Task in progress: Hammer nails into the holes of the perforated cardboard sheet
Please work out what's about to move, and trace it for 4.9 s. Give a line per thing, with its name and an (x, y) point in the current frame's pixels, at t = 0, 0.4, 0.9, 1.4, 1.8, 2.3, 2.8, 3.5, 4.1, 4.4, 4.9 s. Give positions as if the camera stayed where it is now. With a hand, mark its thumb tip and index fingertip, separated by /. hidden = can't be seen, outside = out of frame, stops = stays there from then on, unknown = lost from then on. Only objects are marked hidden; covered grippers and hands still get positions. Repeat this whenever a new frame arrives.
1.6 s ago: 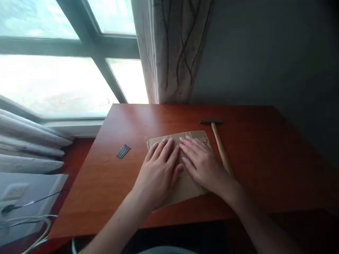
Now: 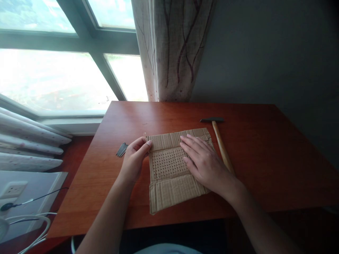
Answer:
perforated cardboard sheet: (181, 162) (182, 161) (190, 165) (197, 166) (197, 161) stops
left hand: (154, 143)/(149, 150) (159, 146)/(160, 145) (160, 147)/(162, 149) (162, 150)/(160, 156) (163, 150)/(161, 154) (164, 148)/(162, 153) stops
right hand: (186, 157)/(179, 144) (187, 157)/(179, 145) (212, 140)/(212, 128) (215, 141)/(212, 133) (215, 139)/(213, 131) (215, 138)/(213, 130) (216, 137)/(215, 128) stops

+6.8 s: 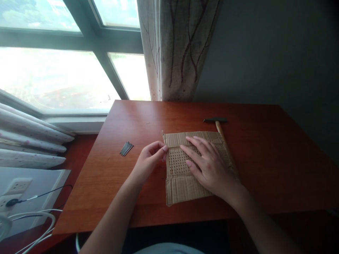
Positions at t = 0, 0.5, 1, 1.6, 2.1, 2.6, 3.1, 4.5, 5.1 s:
left hand: (169, 148)/(166, 155) (169, 148)/(166, 155) (169, 148)/(166, 155) (169, 148)/(166, 155) (125, 148)/(123, 149) (123, 149)/(121, 148) (127, 149)/(124, 149) (130, 150)/(128, 151) (131, 149)/(129, 150)
right hand: (188, 161)/(181, 148) (189, 159)/(181, 145) (189, 160)/(181, 146) (189, 160)/(181, 146) (190, 159)/(183, 146) (195, 156)/(187, 146) (197, 157)/(190, 146) (226, 146)/(226, 141) (227, 146)/(226, 142)

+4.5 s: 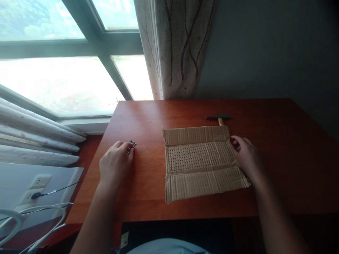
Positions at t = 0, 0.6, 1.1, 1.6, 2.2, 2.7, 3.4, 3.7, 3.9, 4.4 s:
hammer with wooden handle: (221, 122) (221, 122) (221, 122) (222, 121) (243, 134) (209, 155) (207, 155) stops
small metal nail: hidden hidden hidden (144, 146) (155, 145) (160, 136) (163, 131) (162, 132) (161, 131) (164, 130)
left hand: (133, 148)/(131, 149) (133, 147)/(132, 149) (137, 152)/(137, 155) (145, 148)/(145, 147) (157, 147)/(153, 145) (162, 139)/(159, 137) (164, 133)/(162, 131) (163, 133)/(162, 131) (162, 133)/(161, 131) (165, 132)/(164, 131)
right hand: (230, 143)/(229, 139) (230, 143)/(229, 139) (230, 143)/(229, 138) (227, 144)/(226, 136) (238, 143)/(241, 135) (235, 177)/(227, 159) (231, 176)/(224, 161) stops

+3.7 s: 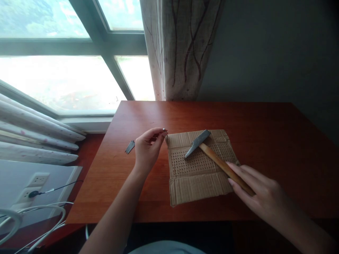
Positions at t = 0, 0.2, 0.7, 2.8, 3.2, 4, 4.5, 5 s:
perforated cardboard sheet: (202, 159) (202, 159) (202, 159) hidden (207, 160) (205, 160) (207, 158) (210, 159)
hammer with wooden handle: (214, 157) (214, 158) (214, 158) hidden (241, 136) (240, 136) (242, 135) (245, 137)
small metal nail: (165, 133) (165, 132) (167, 132) (166, 130) (166, 129) (167, 130) (169, 134) (172, 136)
left hand: (166, 134)/(165, 132) (166, 134)/(165, 132) (168, 134)/(167, 132) (164, 129)/(161, 130) (169, 131)/(165, 130) (169, 133)/(167, 131) (171, 138)/(169, 136) (173, 139)/(172, 137)

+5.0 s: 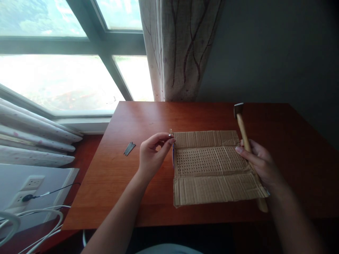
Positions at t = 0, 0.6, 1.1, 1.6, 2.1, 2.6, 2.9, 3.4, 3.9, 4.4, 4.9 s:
hammer with wooden handle: (245, 138) (244, 137) (243, 138) (243, 138) (243, 138) (249, 139) (281, 135) (227, 157) (223, 158) stops
small metal nail: (172, 138) (173, 139) (172, 138) (173, 141) stops
left hand: (174, 141)/(172, 139) (174, 143)/(173, 141) (174, 142)/(172, 140) (174, 144)/(172, 142) (174, 147)/(173, 145) (175, 147)/(176, 146) (176, 147)/(177, 146) (175, 146)/(177, 146) stops
right hand: (235, 147)/(240, 147) (235, 147)/(240, 148) (235, 147)/(239, 147) (234, 147)/(238, 147) (234, 147)/(238, 147) (242, 144)/(241, 142) (271, 146)/(263, 142) (236, 172)/(243, 189) (233, 176)/(238, 189) (232, 176)/(236, 188) (232, 176)/(235, 186)

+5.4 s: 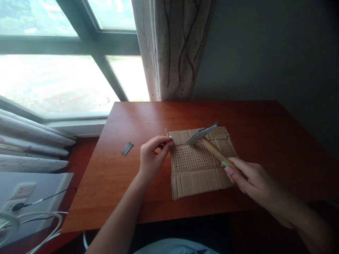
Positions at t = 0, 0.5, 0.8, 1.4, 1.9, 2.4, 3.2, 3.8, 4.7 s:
hammer with wooden handle: (217, 153) (217, 153) (216, 153) (212, 150) (201, 147) (206, 144) (202, 146) stops
right hand: (226, 169)/(228, 178) (225, 168)/(228, 177) (225, 168)/(228, 177) (222, 167)/(223, 175) (214, 165)/(209, 166) (216, 164)/(213, 167) (215, 165)/(209, 165) stops

